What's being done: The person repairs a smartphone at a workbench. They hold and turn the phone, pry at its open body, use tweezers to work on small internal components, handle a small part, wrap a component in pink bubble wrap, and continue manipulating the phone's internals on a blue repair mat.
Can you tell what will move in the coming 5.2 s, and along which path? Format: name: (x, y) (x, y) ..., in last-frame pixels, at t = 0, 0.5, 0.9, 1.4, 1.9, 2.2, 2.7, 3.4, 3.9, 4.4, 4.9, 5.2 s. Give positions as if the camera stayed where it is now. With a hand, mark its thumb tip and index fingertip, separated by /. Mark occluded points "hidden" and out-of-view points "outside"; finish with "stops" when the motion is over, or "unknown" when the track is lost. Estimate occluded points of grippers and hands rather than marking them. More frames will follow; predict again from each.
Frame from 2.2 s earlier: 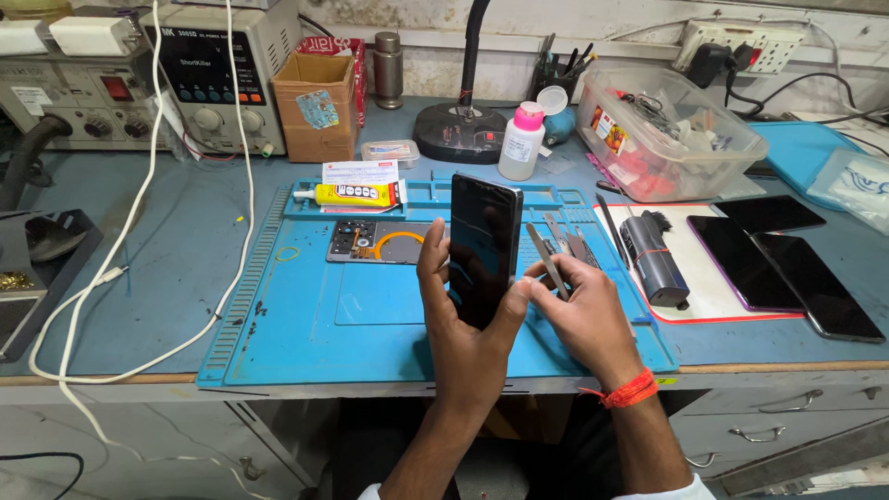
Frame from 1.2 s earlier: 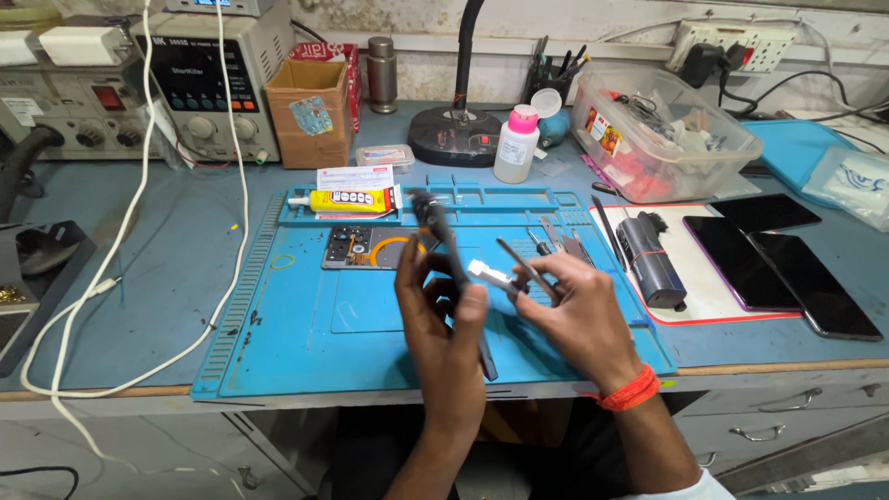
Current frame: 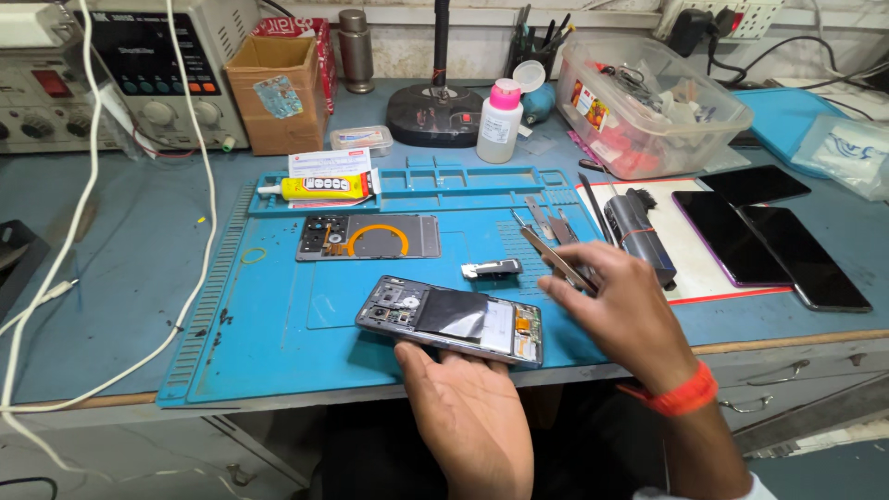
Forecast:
opened smartphone: (450, 321) (452, 319) (459, 325) (454, 326) (431, 322) (436, 321) (462, 325) (464, 330) (453, 330) (437, 322) (431, 315) (430, 314)
metal tweezers: (558, 261) (543, 308) (562, 298) (530, 278) (532, 251) stops
left hand: (397, 355)/(414, 293) (415, 362)/(403, 321) (419, 428)/(399, 365) (515, 359)/(511, 270) (493, 364)/(499, 269) (491, 366)/(498, 268) (491, 369)/(490, 274) (504, 376)/(510, 283) (487, 372)/(492, 287) (470, 370)/(478, 287) (451, 365)/(453, 274) (451, 364)/(456, 272)
right hand: (540, 284)/(549, 251) (522, 363)/(530, 300) (552, 313)/(547, 284) (543, 307)/(524, 257) (735, 399)/(729, 402) (723, 399)/(710, 404) (529, 211)/(528, 188) (450, 173)/(445, 170) (546, 303)/(550, 298) (550, 288)/(544, 280) (536, 287)/(532, 276) (534, 288)/(529, 275)

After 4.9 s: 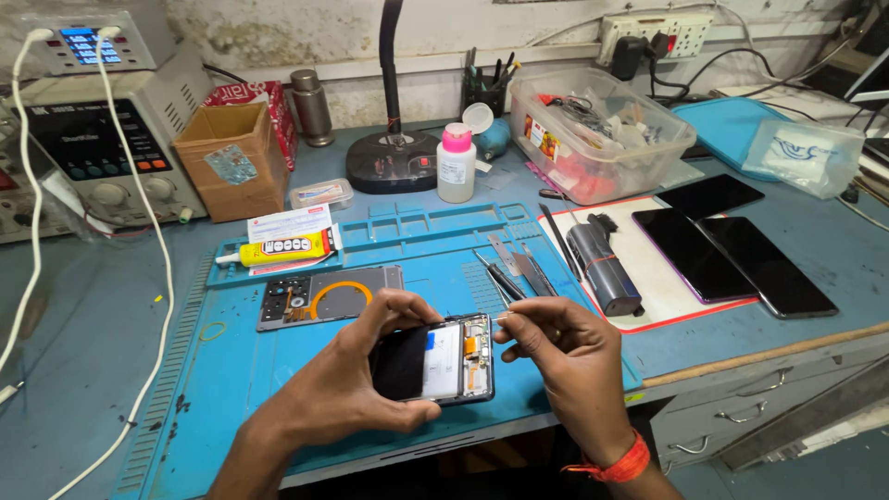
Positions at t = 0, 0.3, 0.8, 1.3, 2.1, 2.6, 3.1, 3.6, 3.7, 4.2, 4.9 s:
left hand: (434, 416)/(428, 319) (433, 416)/(430, 317) (438, 412)/(432, 319) (442, 410)/(436, 319) (451, 416)/(445, 312) (448, 415)/(440, 313) (449, 416)/(441, 314) (446, 411)/(447, 317) (449, 414)/(456, 319) (448, 413)/(457, 315) (456, 410)/(472, 300)
right hand: (512, 322)/(508, 310) (510, 323)/(505, 310) (511, 322)/(507, 310) (507, 325)/(502, 315) (512, 320)/(505, 315) (506, 322)/(498, 315) (502, 322)/(494, 316) (521, 310)/(517, 306) (524, 314)/(525, 309) (502, 312)/(501, 309) (508, 299)/(509, 299)

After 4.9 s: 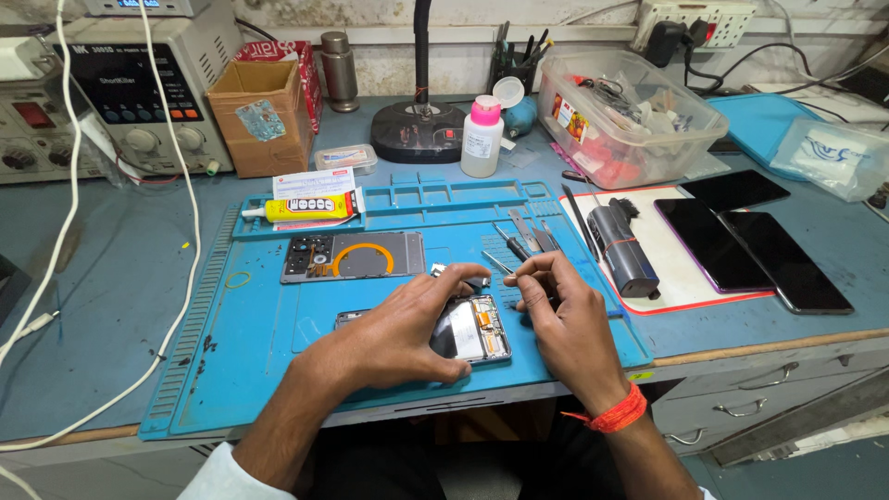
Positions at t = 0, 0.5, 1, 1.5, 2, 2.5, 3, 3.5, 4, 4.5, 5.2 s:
left hand: (462, 378)/(486, 274) (461, 382)/(484, 261) (481, 323)/(468, 254) (493, 306)/(486, 297) (296, 228)/(294, 220) (241, 257)/(238, 250) (241, 251)/(243, 244) (257, 234)/(249, 217) (465, 334)/(457, 296) (476, 324)/(472, 292) (438, 264)/(441, 242)
right hand: (521, 277)/(522, 277) (519, 284)/(520, 281) (515, 291)/(513, 285) (502, 307)/(502, 295) (504, 306)/(501, 293) (506, 305)/(505, 294) (506, 305)/(505, 295) (508, 305)/(506, 296) (521, 292)/(523, 282) stops

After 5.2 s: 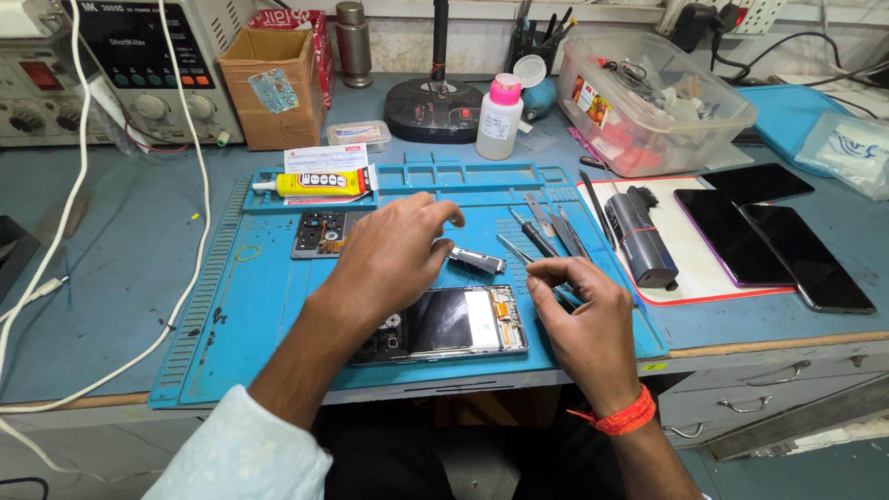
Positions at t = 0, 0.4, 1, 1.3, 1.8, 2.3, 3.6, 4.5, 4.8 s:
left hand: (448, 247)/(452, 225) (451, 270)/(471, 245) (427, 242)/(455, 228) (414, 215)/(440, 205) (468, 262)/(474, 252) (482, 303)/(478, 285) (491, 376)/(492, 269) (471, 373)/(457, 288) (471, 376)/(459, 289)
right hand: (531, 281)/(532, 269) (535, 280)/(535, 269) (538, 276)/(538, 266) (540, 276)/(543, 266) (540, 276)/(539, 267) (514, 286)/(512, 270) (523, 309)/(519, 273) (514, 315)/(519, 266) (513, 314)/(518, 274)

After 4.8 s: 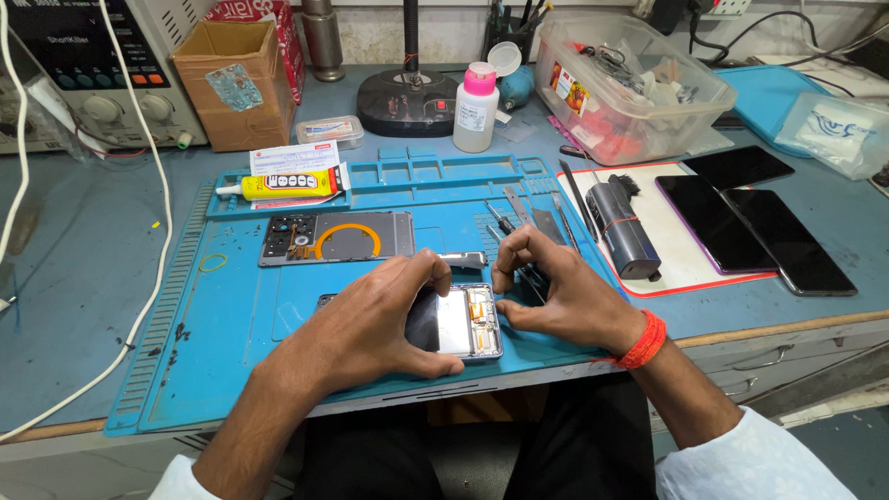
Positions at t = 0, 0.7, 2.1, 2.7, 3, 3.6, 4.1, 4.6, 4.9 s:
right hand: (498, 310)/(502, 269) (502, 316)/(500, 283) (478, 224)/(468, 198) (490, 202)/(483, 184) (512, 258)/(507, 239) (483, 303)/(480, 293) (472, 304)/(463, 297) (469, 292)/(466, 284) (479, 297)/(457, 291)

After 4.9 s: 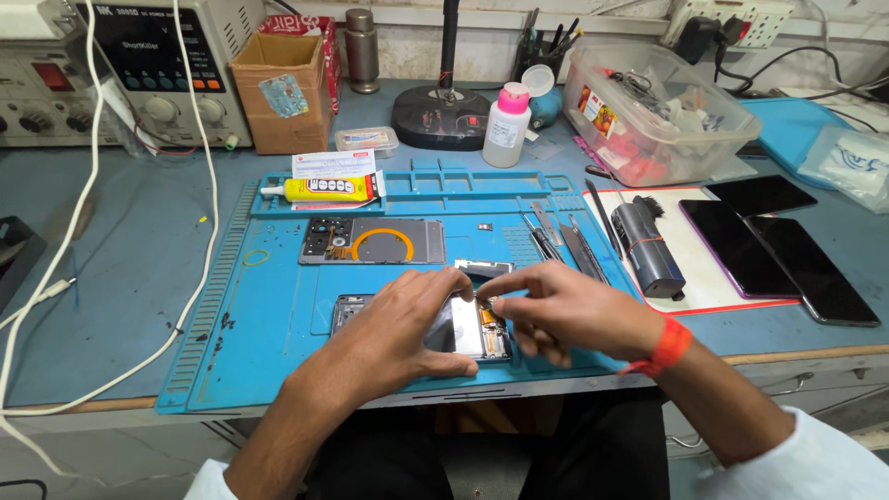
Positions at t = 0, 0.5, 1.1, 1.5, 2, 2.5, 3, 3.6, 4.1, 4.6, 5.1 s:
left hand: (475, 378)/(466, 298) (471, 376)/(468, 304) (470, 377)/(467, 306) (471, 379)/(473, 297) (470, 311)/(476, 299) (465, 310)/(469, 302) (473, 314)/(467, 304) (463, 317)/(466, 305) (471, 311)/(471, 301) (458, 314)/(477, 315) (449, 324)/(462, 317)
right hand: (500, 308)/(477, 301) (527, 286)/(477, 300) (528, 276)/(472, 303) (553, 263)/(482, 294) (525, 290)/(502, 282) (531, 289)/(506, 284) (533, 288)/(507, 286) (533, 289)/(508, 285) (534, 289)/(509, 286) (534, 292)/(508, 286) (530, 297)/(508, 290)

